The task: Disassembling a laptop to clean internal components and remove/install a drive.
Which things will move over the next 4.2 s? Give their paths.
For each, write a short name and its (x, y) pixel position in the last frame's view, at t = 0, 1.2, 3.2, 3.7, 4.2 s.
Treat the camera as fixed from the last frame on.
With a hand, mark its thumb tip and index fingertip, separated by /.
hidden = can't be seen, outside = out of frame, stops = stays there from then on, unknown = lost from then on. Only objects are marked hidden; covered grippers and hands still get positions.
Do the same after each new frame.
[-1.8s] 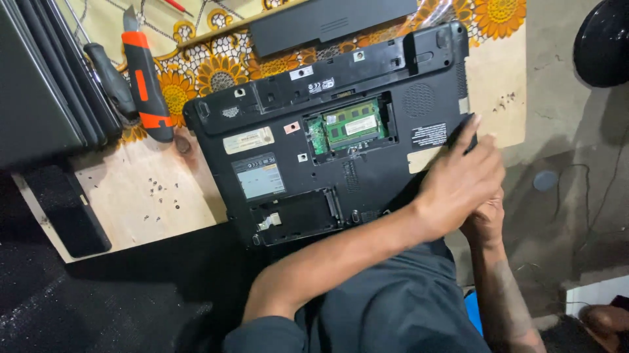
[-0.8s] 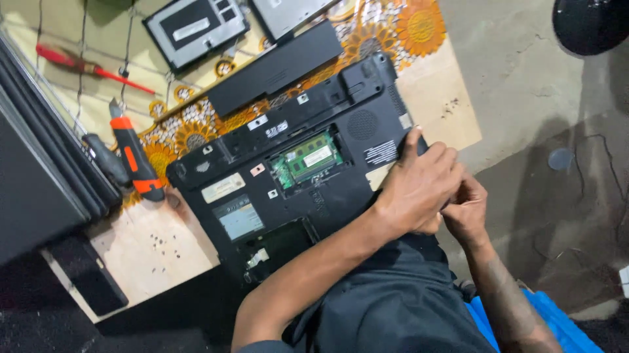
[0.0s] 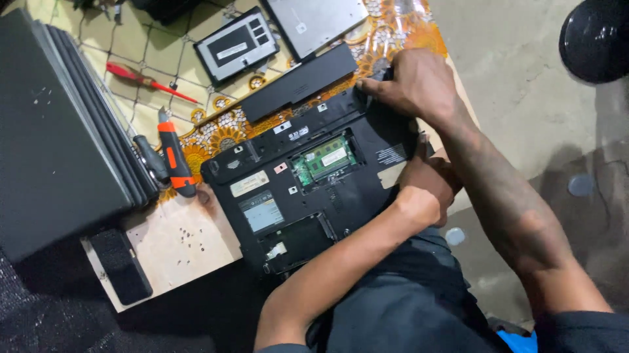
black laptop with open bottom compartments: (318, 176) (320, 182) (325, 105) (332, 95) (320, 217)
right hand: (361, 82)/(406, 84) (353, 94)/(394, 81) (374, 86)/(399, 62) (374, 86)/(401, 62) (379, 94)/(402, 67)

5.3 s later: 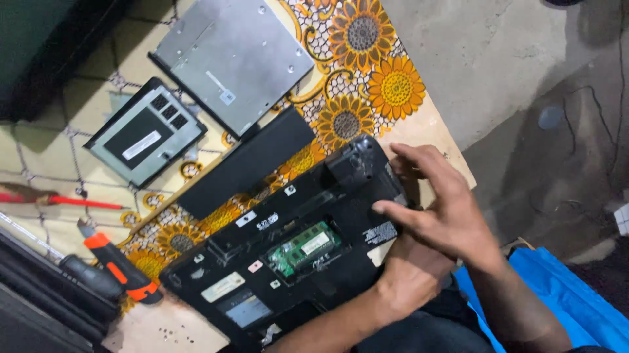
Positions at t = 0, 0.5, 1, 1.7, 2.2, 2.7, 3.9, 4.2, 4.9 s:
black laptop with open bottom compartments: (295, 261) (291, 254) (296, 260) (312, 259) (306, 260) (308, 258) (313, 248) (311, 248) (245, 333)
left hand: (440, 267)/(455, 239) (452, 262)/(458, 265) (433, 292)/(436, 296) outside outside outside outside outside outside
right hand: (378, 210)/(390, 149) (449, 267)/(457, 237) (435, 270)/(440, 242) (425, 264)/(435, 239) (422, 265)/(424, 241) (423, 261)/(427, 241) (431, 248)/(449, 247) (431, 249)/(451, 245) (200, 336)/(181, 345)

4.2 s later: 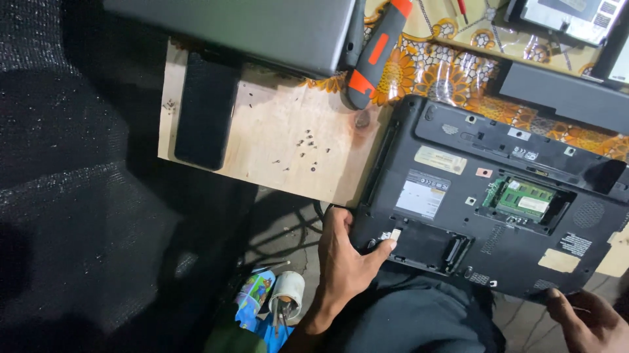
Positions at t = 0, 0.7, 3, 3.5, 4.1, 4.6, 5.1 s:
black laptop with open bottom compartments: (501, 204) (479, 206) (499, 211) (489, 208) (488, 215) stops
red screwdriver: (462, 8) (462, 8) hidden (494, 100) (461, 111) (460, 114) (439, 129)
right hand: (549, 291)/(558, 302) (457, 170)/(431, 159) unknown

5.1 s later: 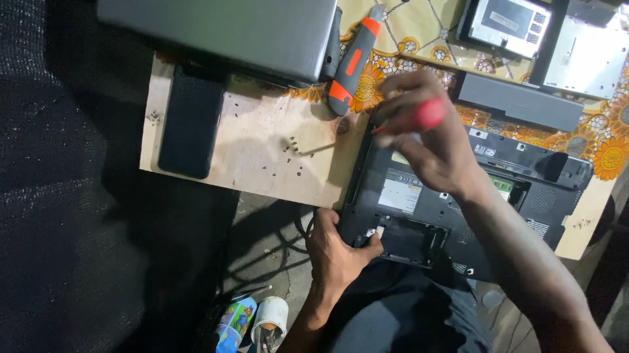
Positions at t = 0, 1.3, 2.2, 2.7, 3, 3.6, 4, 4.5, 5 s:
black laptop with open bottom compartments: (460, 204) (459, 199) (442, 192) (438, 191) (441, 188) (464, 200) (461, 197) (463, 201) (461, 163)
red screwdriver: (411, 121) (423, 121) (381, 132) (384, 129) (382, 97) (377, 31) (397, 30) outside outside
left hand: (376, 237)/(339, 223) (376, 238)/(340, 225) (368, 232)/(337, 203) (369, 234)/(337, 205) (368, 235)/(337, 207) (380, 238)/(344, 220) (380, 242)/(342, 222) (382, 240)/(338, 230) (388, 238)/(343, 226)
right hand: (384, 137)/(386, 118) (400, 121)/(439, 96) (382, 135)/(411, 136) (423, 118)/(407, 122) (499, 72)/(487, 71) (392, 59)/(394, 35) (418, 64)/(431, 25) (412, 131)/(430, 120) (365, 106)/(386, 84)

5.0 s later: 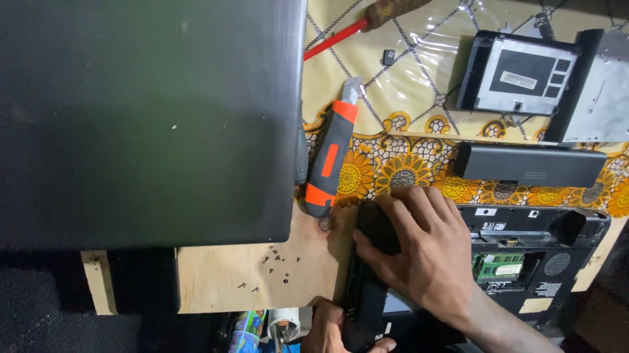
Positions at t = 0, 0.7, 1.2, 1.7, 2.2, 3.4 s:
black laptop with open bottom compartments: (477, 281) (454, 291) (451, 296) (444, 290) (444, 295) (472, 275)
left hand: (397, 336)/(345, 324) (394, 340)/(347, 318) (391, 337)/(347, 316) (393, 336)/(348, 312) (391, 336)/(348, 315) (379, 344)/(338, 317)
right hand: (355, 232)/(378, 201) (362, 243)/(378, 215) (363, 243)/(380, 212) (361, 239)/(376, 210) (360, 247)/(344, 207) (499, 271)/(527, 235)

